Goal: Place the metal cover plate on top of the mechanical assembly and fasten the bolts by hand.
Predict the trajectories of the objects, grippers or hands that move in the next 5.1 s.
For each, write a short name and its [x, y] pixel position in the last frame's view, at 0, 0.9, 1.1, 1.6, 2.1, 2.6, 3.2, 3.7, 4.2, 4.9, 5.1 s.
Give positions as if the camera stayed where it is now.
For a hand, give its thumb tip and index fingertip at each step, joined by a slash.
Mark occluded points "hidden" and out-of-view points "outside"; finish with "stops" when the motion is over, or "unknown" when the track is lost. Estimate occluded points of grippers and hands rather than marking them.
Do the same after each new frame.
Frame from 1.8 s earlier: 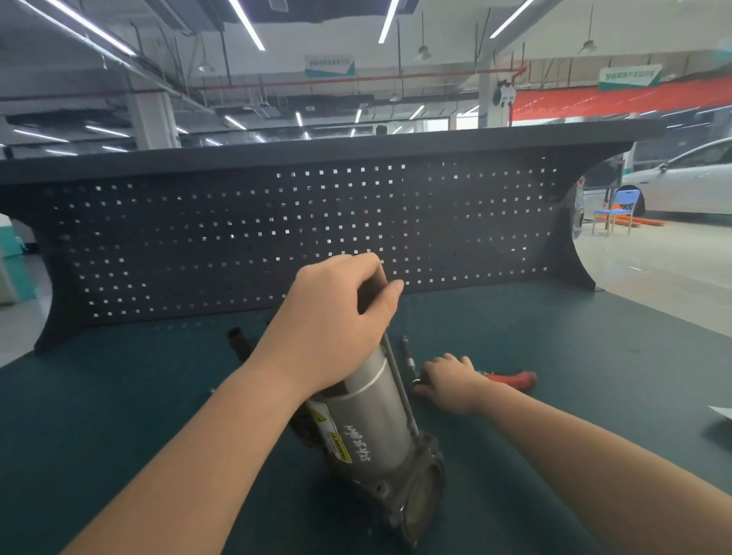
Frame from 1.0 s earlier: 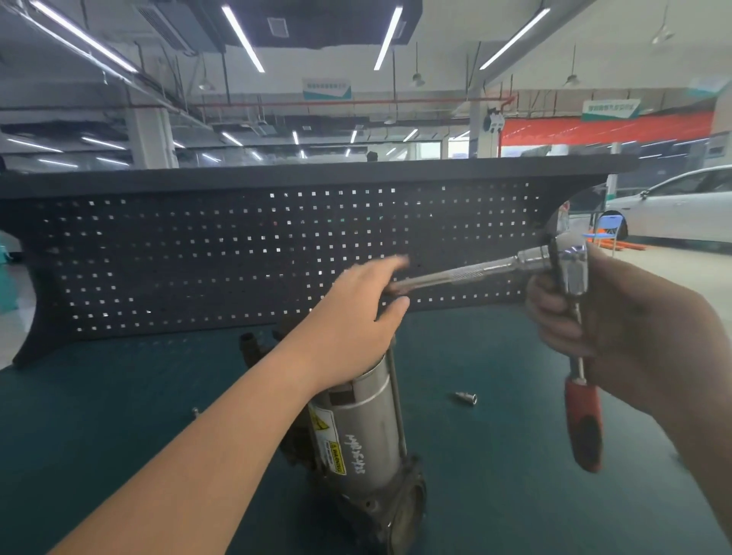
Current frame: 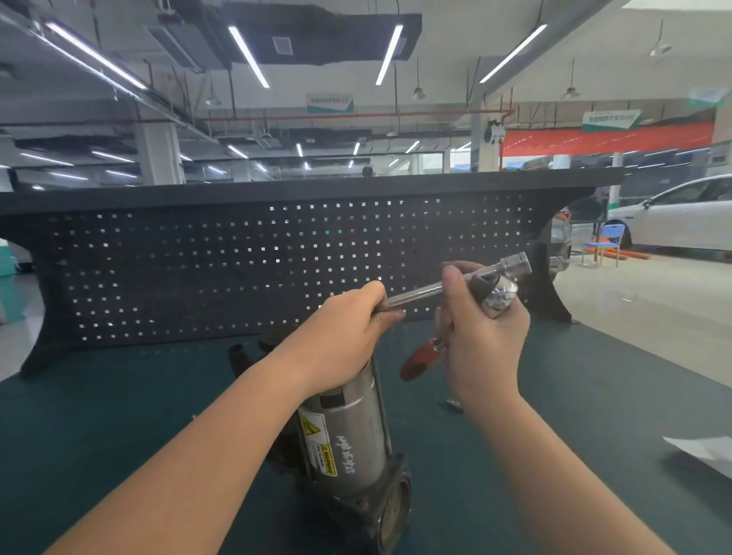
red-handled ratchet wrench: [448, 336] [439, 308] [441, 308] [461, 396] [453, 416] [490, 327] [478, 280] [472, 262] [479, 256] [478, 307] [426, 314]
chrome socket extension bar: [455, 284] [443, 271] [444, 268] [439, 395] [414, 420] stops
small chrome socket: hidden [390, 302] [386, 303] [387, 297] [367, 282] [365, 290] [369, 295] stops
left hand: [400, 307]/[377, 323] [391, 302]/[375, 325] [391, 306]/[374, 329] [398, 301]/[395, 310] [376, 280]/[378, 301] [377, 289]/[381, 297] [386, 301]/[387, 289] [389, 302]/[389, 288] [390, 300]/[391, 287] [387, 299]/[394, 293] [380, 306]/[388, 330]
right hand: [447, 267]/[444, 265] [458, 237]/[469, 249] [472, 239]/[482, 246] [432, 373]/[437, 379] [390, 358]/[413, 385] [409, 227]/[413, 258] [363, 257]/[376, 276] [356, 260]/[376, 277] [360, 259]/[381, 275] [441, 341]/[417, 300] [371, 330]/[348, 297]

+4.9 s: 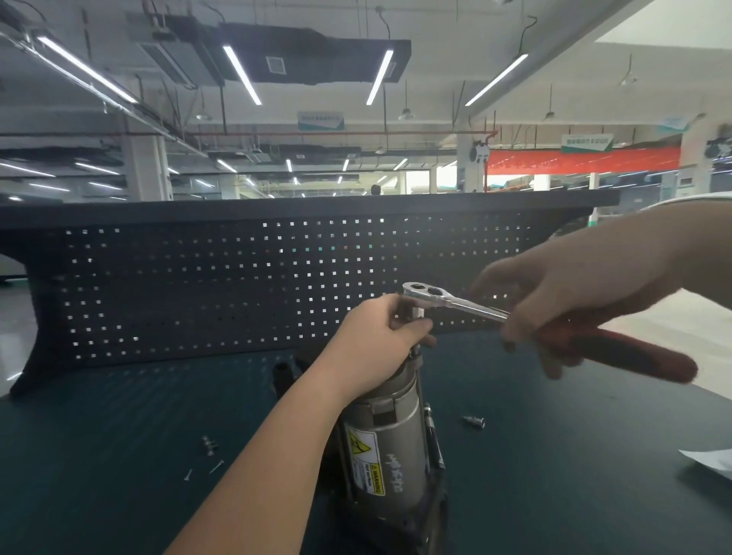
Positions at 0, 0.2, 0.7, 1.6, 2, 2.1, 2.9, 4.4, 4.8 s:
metal compressor assembly with yellow warning label: [385, 446] [388, 445] [387, 444] [397, 445] [401, 449] [399, 450] [394, 448] [402, 448] [401, 450]
red-handled ratchet wrench: [532, 326] [513, 335] [528, 322] [475, 280] [483, 379] [531, 328] [480, 286] [509, 340] [485, 353]
left hand: [425, 318]/[433, 311] [418, 324]/[433, 348] [422, 309]/[434, 323] [429, 321]/[435, 332] [421, 330]/[440, 348] [428, 316]/[441, 331] [430, 310]/[434, 328] [441, 326]/[443, 341] [426, 325]/[430, 353]
right hand: [503, 360]/[463, 319] [456, 351]/[429, 318] [498, 306]/[521, 306] [480, 261]/[484, 271] [434, 320]/[441, 327] [498, 284]/[506, 301] [482, 267]/[475, 275] [461, 305]/[474, 315] [419, 319]/[449, 320]

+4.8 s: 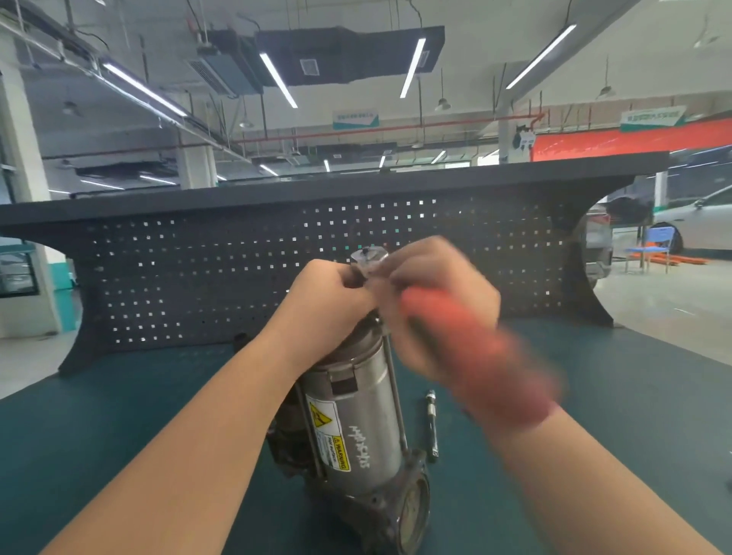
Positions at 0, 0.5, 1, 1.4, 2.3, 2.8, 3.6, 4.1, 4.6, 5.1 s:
red-handled ratchet wrench: [432, 312] [457, 296] [476, 254] [471, 242] [488, 243] [495, 244] [510, 237] [497, 250] [477, 272] [504, 242]
small chrome socket: hidden hidden [380, 277] [372, 274] [381, 267] [384, 269] [397, 271] [390, 270] stops
left hand: [392, 292]/[387, 319] [411, 287]/[399, 305] [403, 287]/[385, 316] [399, 277]/[398, 301] [365, 278]/[393, 276] [348, 262]/[370, 261] [381, 233]/[386, 297] [359, 234]/[397, 288] [362, 265]/[391, 281] [410, 276]/[403, 299]
right hand: [363, 277]/[384, 273] [387, 262]/[407, 270] [404, 238]/[410, 246] [457, 221]/[450, 230] [448, 223]/[450, 223] [457, 220]/[456, 226] [485, 215]/[472, 222] [459, 228]/[446, 240] [432, 238]/[422, 234] [487, 222]/[476, 233]

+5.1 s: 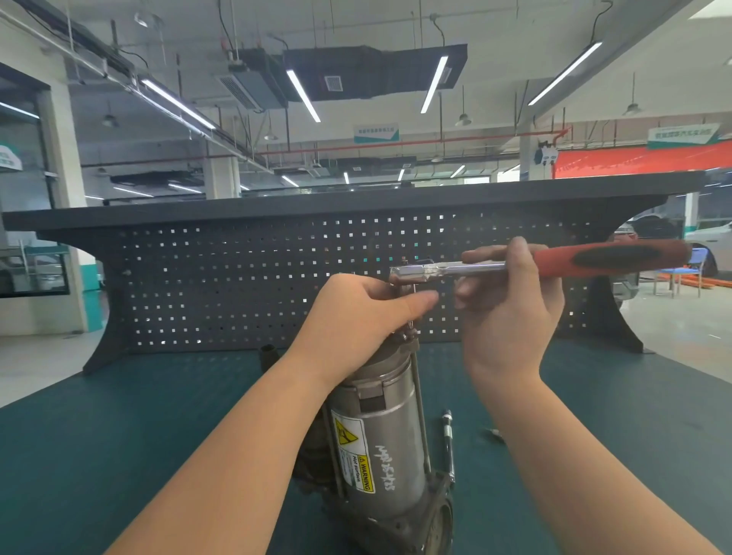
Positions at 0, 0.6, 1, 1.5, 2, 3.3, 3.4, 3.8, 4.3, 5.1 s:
red-handled ratchet wrench: [532, 263] [510, 271] [530, 266] [531, 262] [516, 260] [510, 279] [461, 324] [473, 320] [467, 332] [506, 261]
left hand: [433, 295]/[424, 317] [427, 292]/[424, 320] [427, 296]/[428, 323] [423, 295]/[423, 318] [416, 292]/[418, 322] [417, 298]/[415, 332] [405, 299]/[412, 331] [427, 304]/[422, 331] [415, 303]/[415, 323] [435, 291]/[430, 322]
right hand: [515, 242]/[503, 253] [505, 248]/[495, 254] [482, 238]/[482, 249] [493, 237]/[496, 248] [474, 235]/[470, 247] [443, 256]/[446, 268] [408, 288]/[418, 291] [411, 291]/[415, 278] [409, 287]/[409, 298] [503, 239]/[487, 252]

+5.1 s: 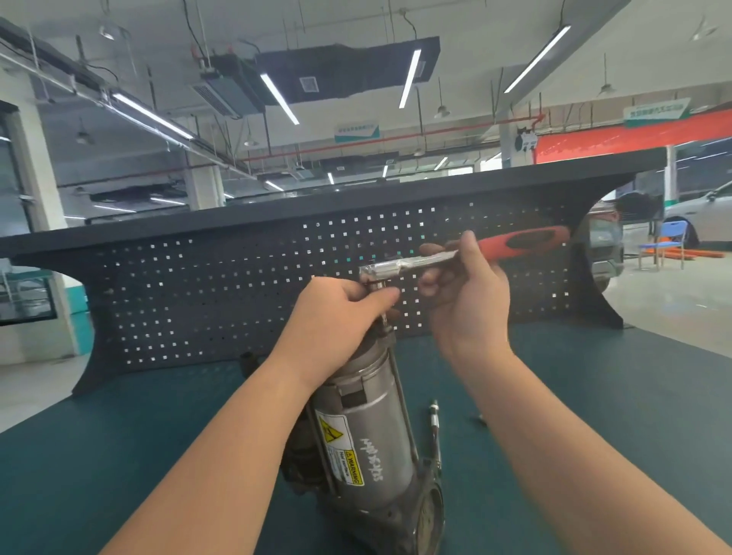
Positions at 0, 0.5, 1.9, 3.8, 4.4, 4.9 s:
metal compressor assembly with yellow warning label: [361, 437] [363, 437] [368, 436] [372, 432] stops
red-handled ratchet wrench: [467, 252] [472, 251] [470, 244] [488, 234] [504, 253] [506, 261]
right hand: [463, 231]/[448, 244] [462, 229]/[449, 242] [464, 227]/[454, 241] [446, 223]/[463, 240] [463, 236]/[479, 258] [464, 241]/[474, 260]

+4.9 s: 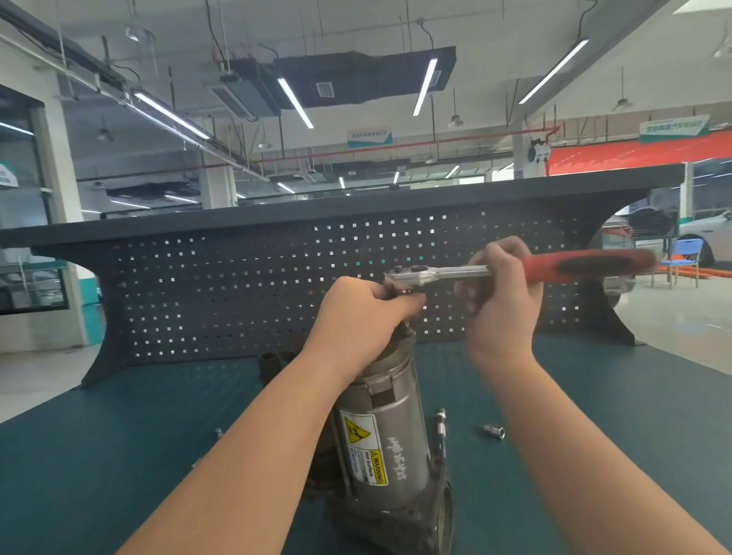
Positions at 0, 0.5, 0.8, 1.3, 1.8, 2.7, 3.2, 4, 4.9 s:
red-handled ratchet wrench: [520, 270] [454, 324] [521, 270] [516, 268] [497, 269] [488, 302] [454, 331] [497, 263] [420, 322]
left hand: [420, 296]/[418, 319] [403, 303]/[405, 323] [422, 289]/[417, 316] [422, 292]/[418, 317] [420, 289]/[419, 311] [411, 298]/[416, 327] [399, 298]/[404, 325] [427, 289]/[422, 320] [391, 313]/[393, 319]
right hand: [479, 249]/[489, 268] [403, 281]/[421, 293] [505, 237]/[496, 261] [498, 240]/[497, 256] [483, 246]/[483, 268] [457, 251]/[450, 269] [417, 276]/[404, 303] [493, 240]/[488, 261] [392, 282]/[398, 294]

